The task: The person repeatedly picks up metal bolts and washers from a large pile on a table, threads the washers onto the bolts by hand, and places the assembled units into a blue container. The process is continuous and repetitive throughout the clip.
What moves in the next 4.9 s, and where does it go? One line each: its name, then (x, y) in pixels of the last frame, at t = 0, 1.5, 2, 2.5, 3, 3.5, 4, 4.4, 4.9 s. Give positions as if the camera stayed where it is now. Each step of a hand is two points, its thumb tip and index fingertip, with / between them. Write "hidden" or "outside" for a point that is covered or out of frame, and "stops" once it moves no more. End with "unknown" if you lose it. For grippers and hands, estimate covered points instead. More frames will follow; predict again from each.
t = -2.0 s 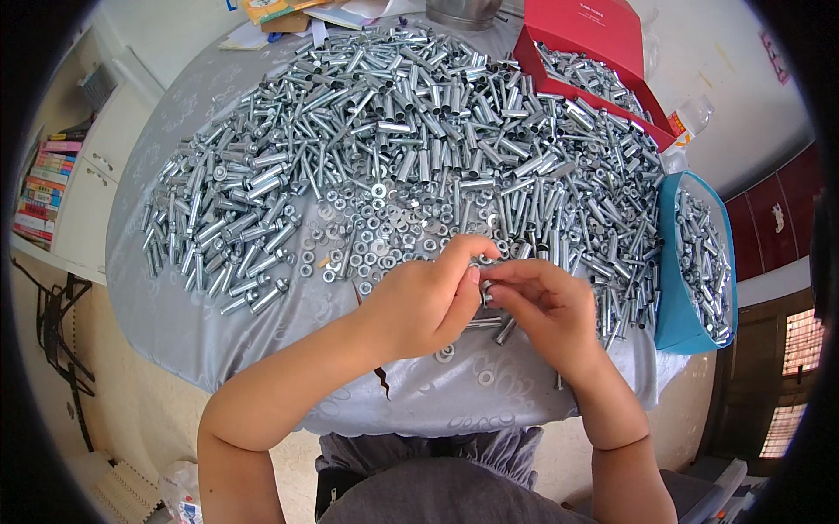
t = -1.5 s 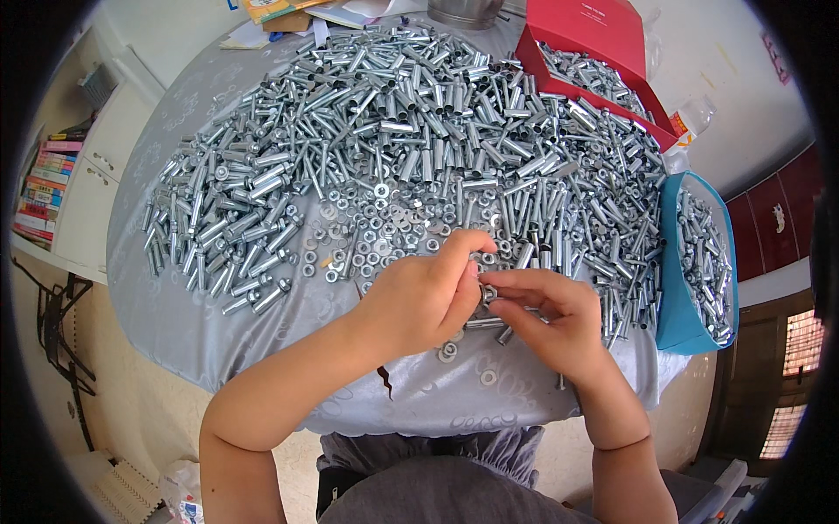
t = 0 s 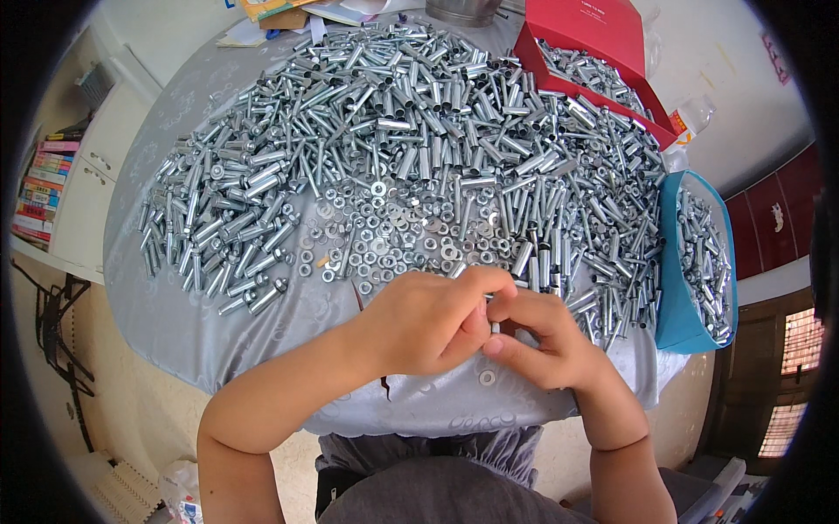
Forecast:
left hand: (478, 306)/(507, 285) (481, 307)/(508, 295) (473, 306)/(504, 293) (476, 317)/(503, 296) (473, 306)/(503, 296) (475, 302)/(504, 292) (474, 297)/(499, 291) (203, 150)/(216, 146) (323, 124)/(333, 133)
right hand: (490, 341)/(488, 336) (492, 347)/(503, 337) (485, 347)/(491, 330) (479, 353)/(490, 342) (481, 355)/(493, 339) (483, 352)/(495, 332) (483, 355)/(495, 338) (485, 337)/(490, 329) (490, 384)/(482, 367)

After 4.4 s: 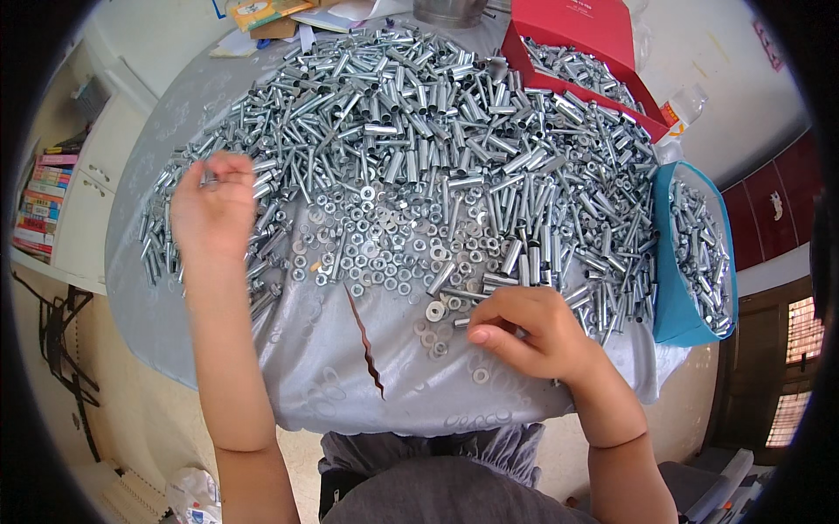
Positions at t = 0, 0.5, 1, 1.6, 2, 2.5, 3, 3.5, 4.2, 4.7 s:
long threaded steel bolt: (338, 253) (338, 253) hidden hidden hidden hidden hidden (425, 265) (447, 281) hidden
shiny steel sleeve tube: (442, 278) (442, 278) (442, 278) (442, 278) (442, 281) (443, 285) (472, 264) (485, 274) (493, 283) hidden
left hand: (199, 162)/(211, 158) (310, 134)/(321, 141) (365, 210)/(344, 215) (337, 251)/(322, 249) (340, 250)/(326, 251) (352, 247)/(338, 244) (421, 225)/(422, 225) (443, 276)/(442, 269) (480, 292)/(472, 271) (497, 303)/(481, 294)
right hand: (473, 335)/(480, 327) (477, 380)/(469, 364) outside outside (461, 323)/(428, 284) (462, 288)/(456, 271) (478, 276)/(489, 224) (471, 286)/(479, 234) (463, 306)/(478, 271) (464, 309)/(464, 287)

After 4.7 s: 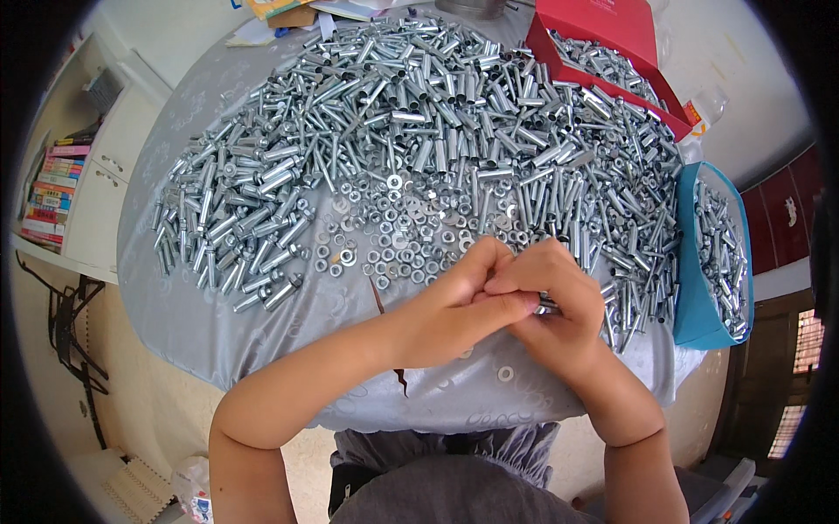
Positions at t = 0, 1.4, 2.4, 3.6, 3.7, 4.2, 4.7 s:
flat steel washer: hidden (462, 307) (470, 308) (509, 257) stops
left hand: (530, 299)/(511, 289) (427, 177)/(443, 200) (463, 207)/(469, 220) (499, 256)/(498, 267) (516, 257)/(500, 266) (520, 261)/(509, 263) (519, 275)/(502, 271)
right hand: (494, 304)/(496, 282) (476, 318)/(459, 295) (483, 308)/(480, 294) (517, 257)/(517, 246) (520, 256)/(517, 245) (514, 260)/(510, 250) (527, 264)/(518, 254)

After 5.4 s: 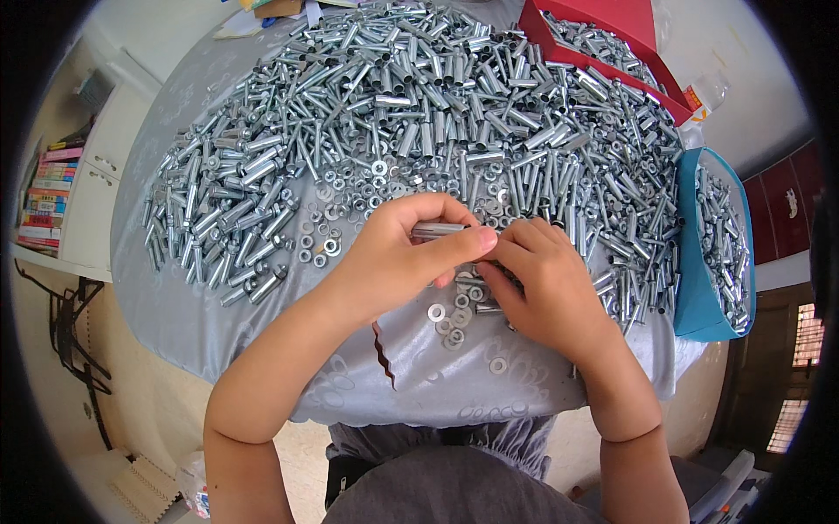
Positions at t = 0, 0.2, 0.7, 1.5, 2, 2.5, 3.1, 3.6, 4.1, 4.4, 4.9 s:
long threaded steel bolt: (464, 231) hidden hidden hidden hidden hidden hidden hidden hidden hidden (477, 250)
shiny steel sleeve tube: (439, 231) (438, 228) (440, 233) (435, 233) (434, 228) (444, 239) hidden hidden hidden hidden (463, 246)
steel hex nut: (456, 335) (456, 335) (456, 335) (456, 335) (456, 335) (456, 335) (456, 335) (454, 335) (489, 261) (493, 254) (493, 254)
left hand: (486, 241)/(477, 243) (480, 230)/(480, 237) (483, 232)/(480, 247) (482, 228)/(487, 245) (483, 223)/(483, 236) (495, 245)/(490, 256) (458, 193)/(459, 206) (461, 202)/(462, 213) (473, 218)/(472, 229) (477, 232)/(479, 250) (473, 213)/(471, 231)
right hand: (491, 270)/(492, 260) (493, 264)/(494, 256) (510, 242)/(509, 232) (495, 256)/(497, 236) (501, 259)/(498, 238) (495, 267)/(498, 245) (484, 321)/(481, 298) (476, 343)/(460, 328) (501, 275)/(505, 247) (494, 274)/(508, 239) (490, 272)/(503, 250)

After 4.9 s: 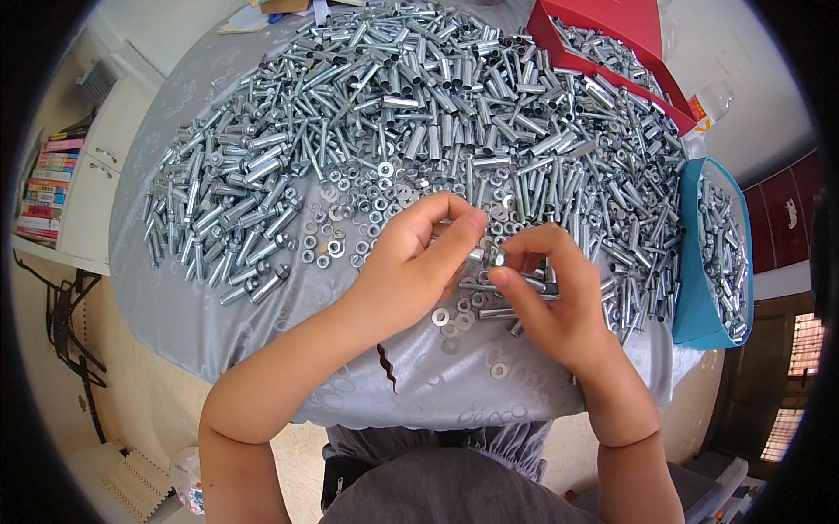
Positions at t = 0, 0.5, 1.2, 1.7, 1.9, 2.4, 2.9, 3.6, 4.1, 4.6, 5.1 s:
long threaded steel bolt: (482, 255) (486, 282) (485, 287) (487, 289) (487, 275) (486, 278) (486, 278) (479, 280) (478, 279) (486, 294) (308, 199)
shiny steel sleeve tube: (469, 252) (453, 258) (453, 265) (449, 261) (445, 253) (446, 253) (447, 255) (444, 256) (443, 254) (452, 274) (295, 195)
flat steel washer: (488, 257) (494, 287) (497, 293) (500, 297) (498, 282) (498, 285) (497, 284) (490, 288) (493, 294) (496, 299) (311, 188)
steel hex nut: (498, 259) (509, 294) (509, 299) (509, 303) (508, 285) (506, 289) (505, 288) (498, 293) (496, 284) (503, 304) (306, 182)
left hand: (480, 219)/(477, 236) (499, 246)/(492, 243) (502, 257)/(501, 253) (498, 250)/(497, 246) (496, 243)/(492, 239) (497, 244)/(495, 239) (498, 242)/(493, 241) (492, 242)/(490, 245) (494, 241)/(490, 242) (493, 263)/(492, 256) (495, 273)/(499, 262)
right hand: (495, 278)/(509, 256) (500, 302)/(508, 319) (503, 293)/(492, 323) (489, 310)/(513, 311) (498, 303)/(525, 309) (498, 306)/(526, 308) (499, 305)/(522, 312) (496, 281)/(512, 293) (494, 295)/(513, 295) (472, 320)/(493, 317) (503, 284)/(504, 350)

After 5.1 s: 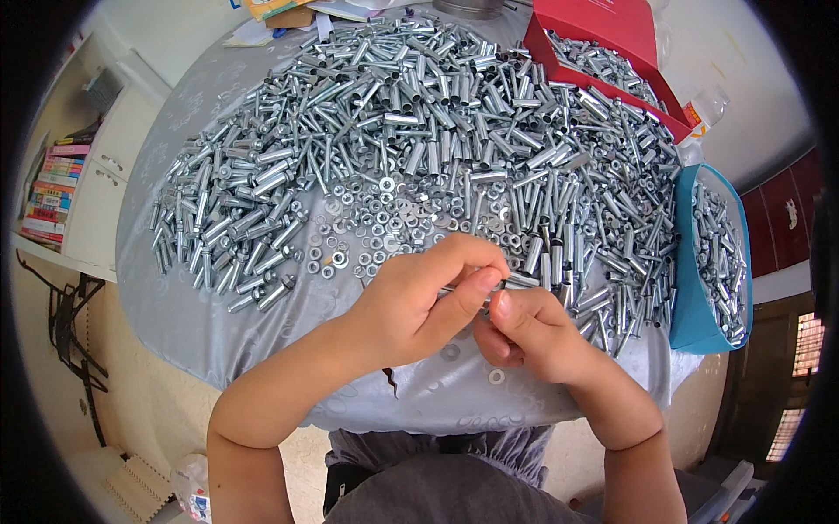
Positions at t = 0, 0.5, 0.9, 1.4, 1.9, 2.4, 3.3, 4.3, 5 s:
long threaded steel bolt: (314, 213) (194, 146) hidden hidden hidden hidden hidden hidden hidden
shiny steel sleeve tube: (302, 209) (195, 153) hidden hidden hidden hidden hidden hidden hidden
flat steel washer: (316, 204) (192, 127) hidden hidden hidden hidden hidden hidden hidden
steel hex nut: (320, 203) (190, 121) hidden hidden hidden hidden hidden hidden hidden
shiny steel sleeve tube: hidden hidden hidden (416, 164) (418, 161) (444, 188) (493, 240) (492, 254) (461, 234)
left hand: (488, 282)/(493, 272) (185, 146)/(197, 149) (213, 127)/(222, 120) (411, 190)/(414, 149) (413, 185)/(420, 169) (444, 199)/(445, 159) (484, 240)/(496, 236) (481, 268)/(491, 249) (442, 209)/(426, 248)
right hand: (496, 292)/(499, 356) (561, 229)/(555, 269) (531, 251)/(534, 273) (494, 319)/(498, 293) (484, 314)/(483, 300) (482, 300)/(483, 279) (491, 277)/(486, 259) (518, 250)/(505, 226) (494, 286)/(499, 274)

